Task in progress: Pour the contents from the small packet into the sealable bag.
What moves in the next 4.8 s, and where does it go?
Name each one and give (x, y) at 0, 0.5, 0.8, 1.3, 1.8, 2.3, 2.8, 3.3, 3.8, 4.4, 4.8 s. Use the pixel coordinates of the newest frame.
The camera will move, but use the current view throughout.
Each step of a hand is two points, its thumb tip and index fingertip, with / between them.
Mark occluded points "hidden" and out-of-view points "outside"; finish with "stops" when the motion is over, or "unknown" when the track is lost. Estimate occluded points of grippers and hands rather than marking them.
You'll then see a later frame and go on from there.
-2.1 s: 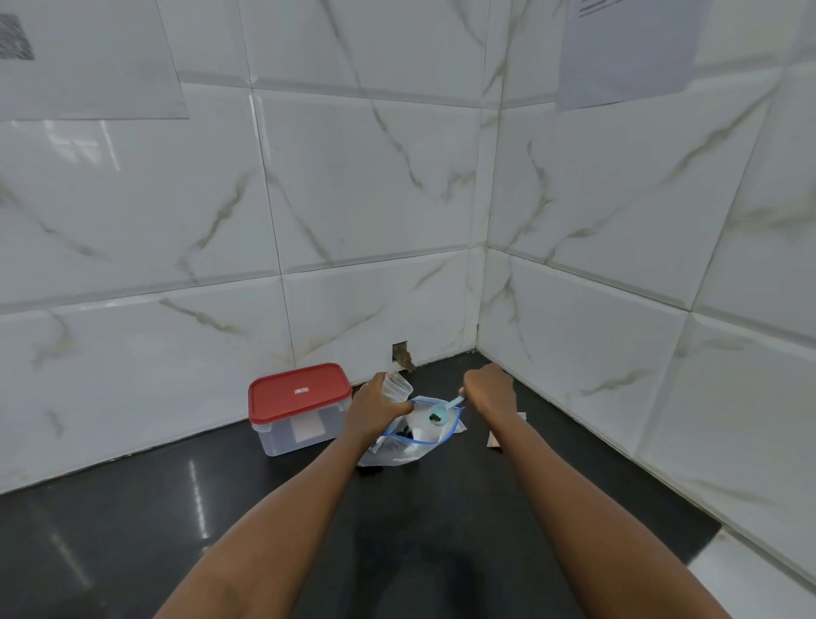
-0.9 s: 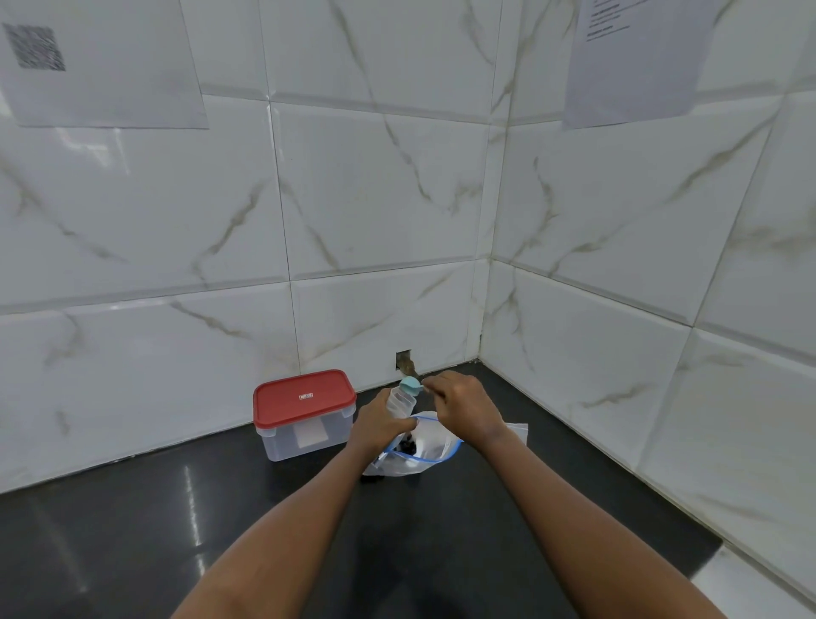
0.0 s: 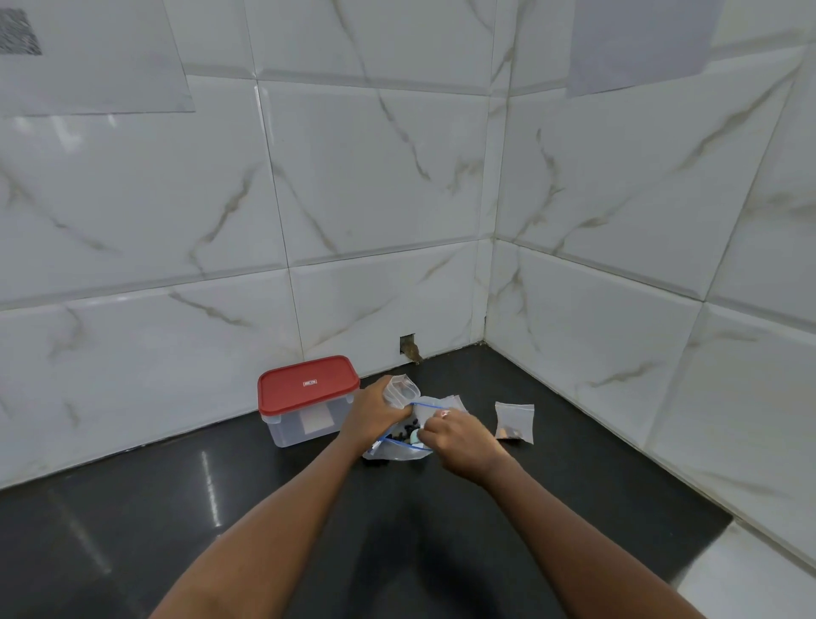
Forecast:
large clear bag with blue zipper: (400, 442) (397, 447) (392, 447) (386, 441) (381, 443) (380, 443) (398, 434) (422, 436) (409, 440) (411, 436) (390, 449)
teal measuring scoop: (417, 438) hidden hidden hidden (372, 436) (376, 432) (410, 425) (441, 376) (403, 384) (427, 414) (391, 444)
left hand: (413, 405)/(406, 383) (403, 416)/(403, 383) (406, 415)/(404, 383) (404, 409)/(398, 377) (397, 412)/(394, 379) (392, 406)/(390, 374) (410, 392)/(399, 379) (418, 420)/(405, 381) (412, 409)/(398, 384) (404, 410)/(398, 390) (404, 415)/(392, 388)
right hand: (446, 446)/(436, 449) (400, 420)/(392, 425) (397, 420)/(393, 434) (394, 422)/(383, 424) (383, 425)/(376, 428) (384, 433)/(388, 427) (422, 410)/(422, 418) (478, 372)/(466, 370) (434, 419)/(421, 413) (451, 395)/(443, 398) (411, 441)/(399, 428)

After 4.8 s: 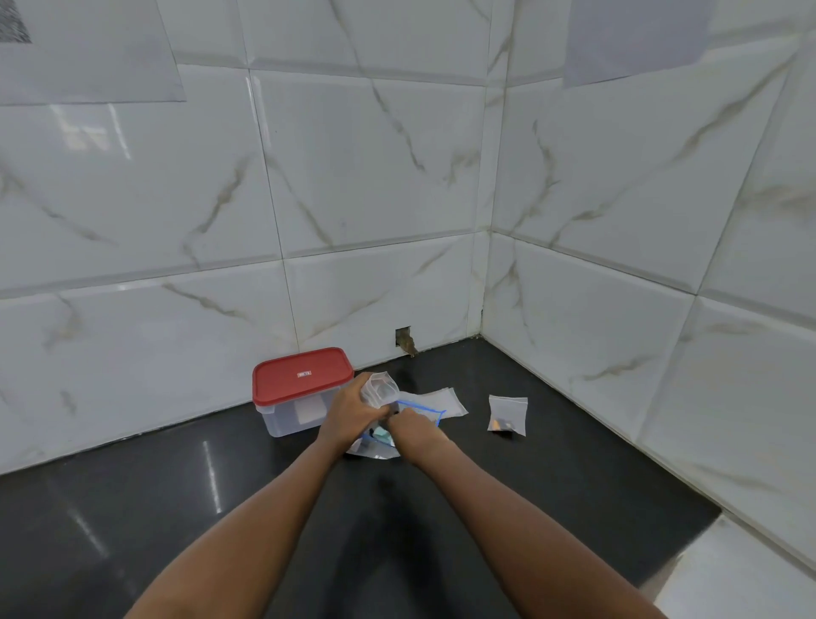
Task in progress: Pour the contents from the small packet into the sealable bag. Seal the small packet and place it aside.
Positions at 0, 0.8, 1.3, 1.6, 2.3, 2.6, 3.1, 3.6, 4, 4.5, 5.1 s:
large clear bag with blue zipper: (381, 439) (378, 419) (371, 412) (375, 422) (405, 430) (404, 432) (399, 429) (399, 435) (395, 441) (399, 433) (399, 433)
teal measuring scoop: (383, 434) (371, 430) (369, 433) (368, 434) (430, 368) (411, 381) (401, 372) (429, 420) (418, 443) (422, 451) (422, 451)
small clear zip packet: (379, 391) (382, 393) (384, 387) (391, 381) (404, 387) (403, 392) (401, 391) (401, 391) (399, 398) (428, 351) (440, 379)
left hand: (395, 406)/(384, 379) (390, 407)/(388, 374) (392, 404)/(389, 372) (398, 396)/(392, 372) (416, 402)/(407, 378) (419, 405)/(410, 381) (417, 398)/(402, 376) (415, 402)/(404, 384) (417, 411)/(405, 392) (454, 390)/(417, 326) (443, 405)/(442, 384)
right hand: (403, 431)/(391, 418) (381, 423)/(382, 424) (381, 424)/(375, 425) (397, 430)/(385, 421) (466, 358)/(451, 361) (433, 371)/(416, 365) (425, 377)/(408, 367) (444, 396)/(434, 399) (426, 433)/(429, 430) (423, 363)/(434, 358) (457, 359)/(455, 357)

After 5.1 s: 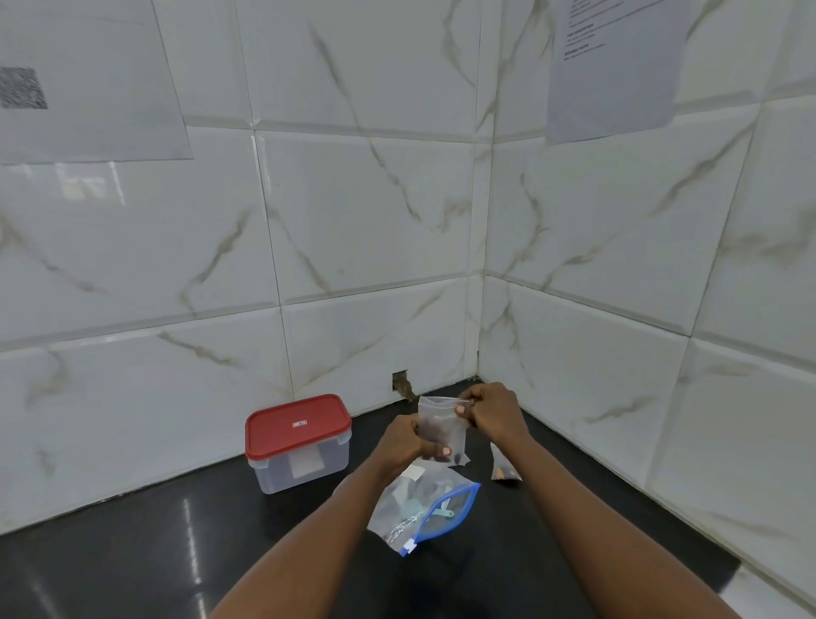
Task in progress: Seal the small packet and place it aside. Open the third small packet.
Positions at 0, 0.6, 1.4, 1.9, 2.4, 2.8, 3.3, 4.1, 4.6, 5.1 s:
small clear zip packet: (442, 428) (445, 431) (458, 439) (470, 442) (495, 453) (520, 448) (510, 475) stops
small clear zip packet: (439, 447) (439, 447) (439, 447) (439, 447) (439, 447) (439, 447) (439, 447) (439, 432) (456, 400) (463, 423)
left hand: (447, 455)/(445, 432) (435, 406)/(435, 403) (451, 415)/(455, 415) (465, 412)/(463, 412) (475, 423)/(472, 422) (503, 418)/(499, 417) (494, 443)/(494, 446) (410, 444)/(407, 446) (459, 385)/(459, 400) (466, 392)/(470, 404)
right hand: (460, 406)/(457, 403) (463, 406)/(466, 402) (475, 409)/(467, 409) (484, 415)/(477, 414) (523, 438)/(516, 431) (560, 434)/(549, 433) (542, 456)/(533, 455) (464, 437)/(457, 441) (457, 402)/(463, 406) (468, 403)/(474, 401)

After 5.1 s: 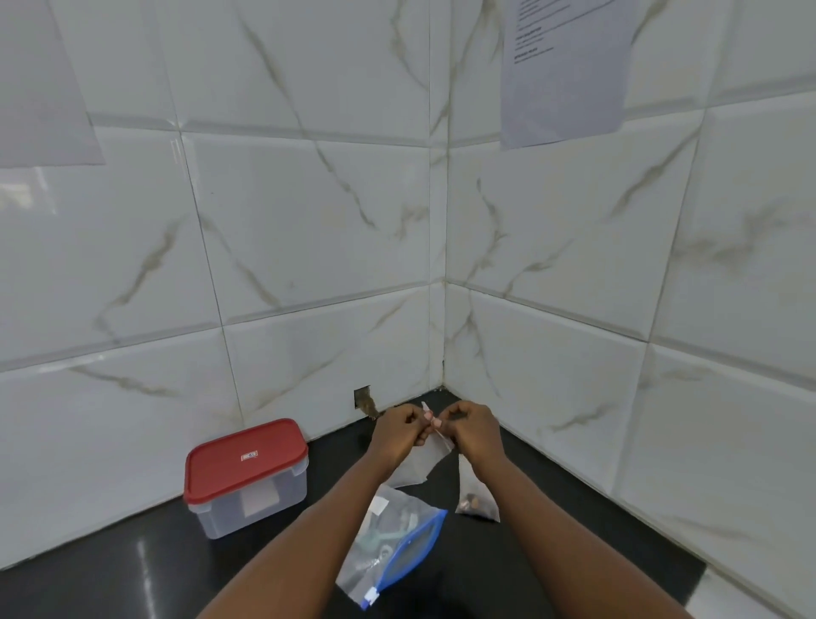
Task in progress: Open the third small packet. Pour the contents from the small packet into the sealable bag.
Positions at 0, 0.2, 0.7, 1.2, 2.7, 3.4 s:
large clear bag with blue zipper: (386, 540) (386, 540) (386, 540) (386, 540) (372, 545) (352, 548)
small clear zip packet: (422, 454) (432, 462) (424, 468) (438, 446) (408, 500) (356, 483)
left hand: (428, 412)/(434, 425) (425, 428)/(433, 440) (442, 443)/(433, 441) (450, 490)/(445, 421) (415, 543)/(413, 487) (368, 504)/(359, 461)
right hand: (431, 424)/(437, 422) (446, 435)/(443, 429) (446, 459)/(447, 449) (441, 460)/(441, 442) (439, 459)/(457, 490) (382, 552)/(385, 539)

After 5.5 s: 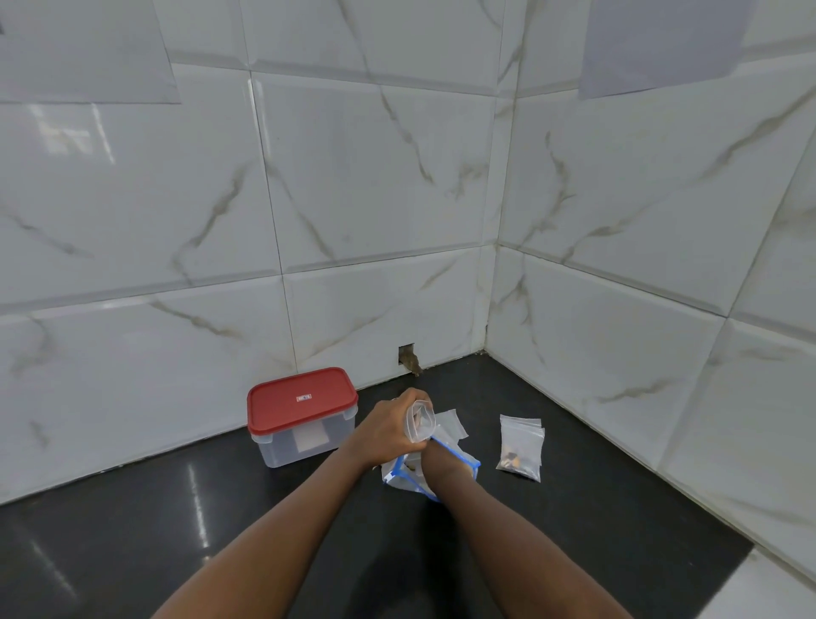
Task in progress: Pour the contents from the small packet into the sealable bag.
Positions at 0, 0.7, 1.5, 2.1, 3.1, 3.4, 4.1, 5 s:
large clear bag with blue zipper: (414, 470) (412, 469) (404, 472) (406, 462) (444, 458) (448, 455) (451, 451) (416, 469)
teal measuring scoop: hidden hidden hidden hidden (471, 431) (450, 406) (460, 398) hidden
small clear zip packet: (420, 421) (419, 419) (417, 420) (406, 404) (416, 418) (426, 418) (425, 413) (406, 422)
left hand: (431, 441)/(430, 401) (427, 441)/(429, 400) (429, 441)/(427, 400) (423, 429)/(410, 389) (437, 437)/(415, 406) (443, 439)/(427, 405) (439, 431)/(426, 403) (422, 435)/(414, 408)
right hand: (420, 445)/(421, 441) (417, 447)/(417, 447) (403, 451)/(405, 448) (413, 454)/(401, 449) (503, 411)/(486, 419) (475, 392)/(465, 390) (480, 392)/(472, 398) (417, 439)/(417, 432)

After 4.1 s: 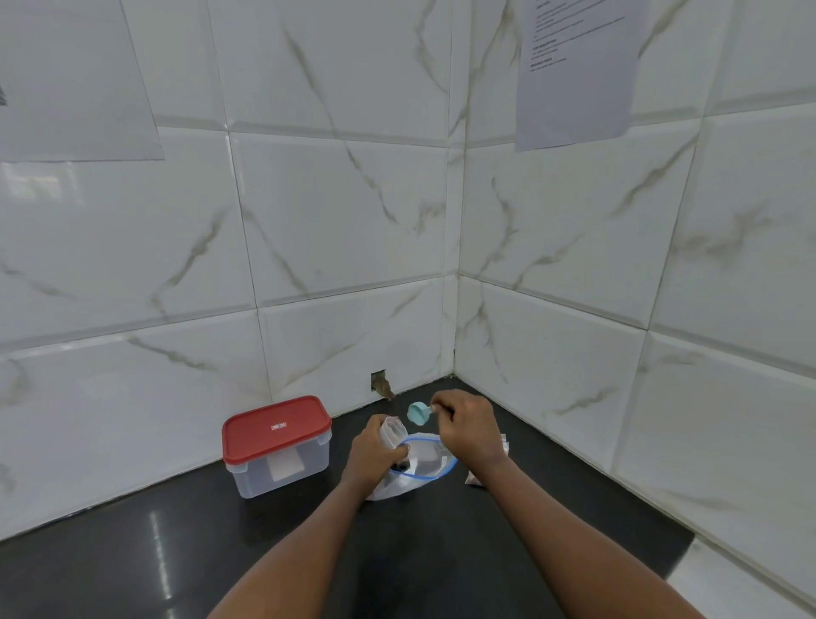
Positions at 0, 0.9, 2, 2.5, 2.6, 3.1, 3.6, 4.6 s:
large clear bag with blue zipper: (418, 466) (386, 484) (381, 487) (383, 489) (384, 486) (404, 472) (408, 483) (407, 476)
teal measuring scoop: (422, 412) hidden hidden hidden hidden (415, 454) (397, 425) (431, 451)
small clear zip packet: (393, 431) (375, 440) (369, 447) (380, 435) (382, 428) (382, 421) (390, 437) (387, 435)
left hand: (406, 447)/(394, 422) (391, 451)/(383, 427) (380, 460)/(375, 428) (392, 447)/(384, 419) (395, 437)/(384, 414) (403, 433)/(379, 406) (408, 446)/(388, 421) (402, 440)/(387, 423)
right hand: (439, 405)/(433, 412) (386, 456)/(387, 451) (359, 477)/(365, 475) (380, 463)/(372, 468) (389, 458)/(381, 462) (446, 430)/(439, 430) (418, 414)/(404, 405) (444, 434)/(434, 447)

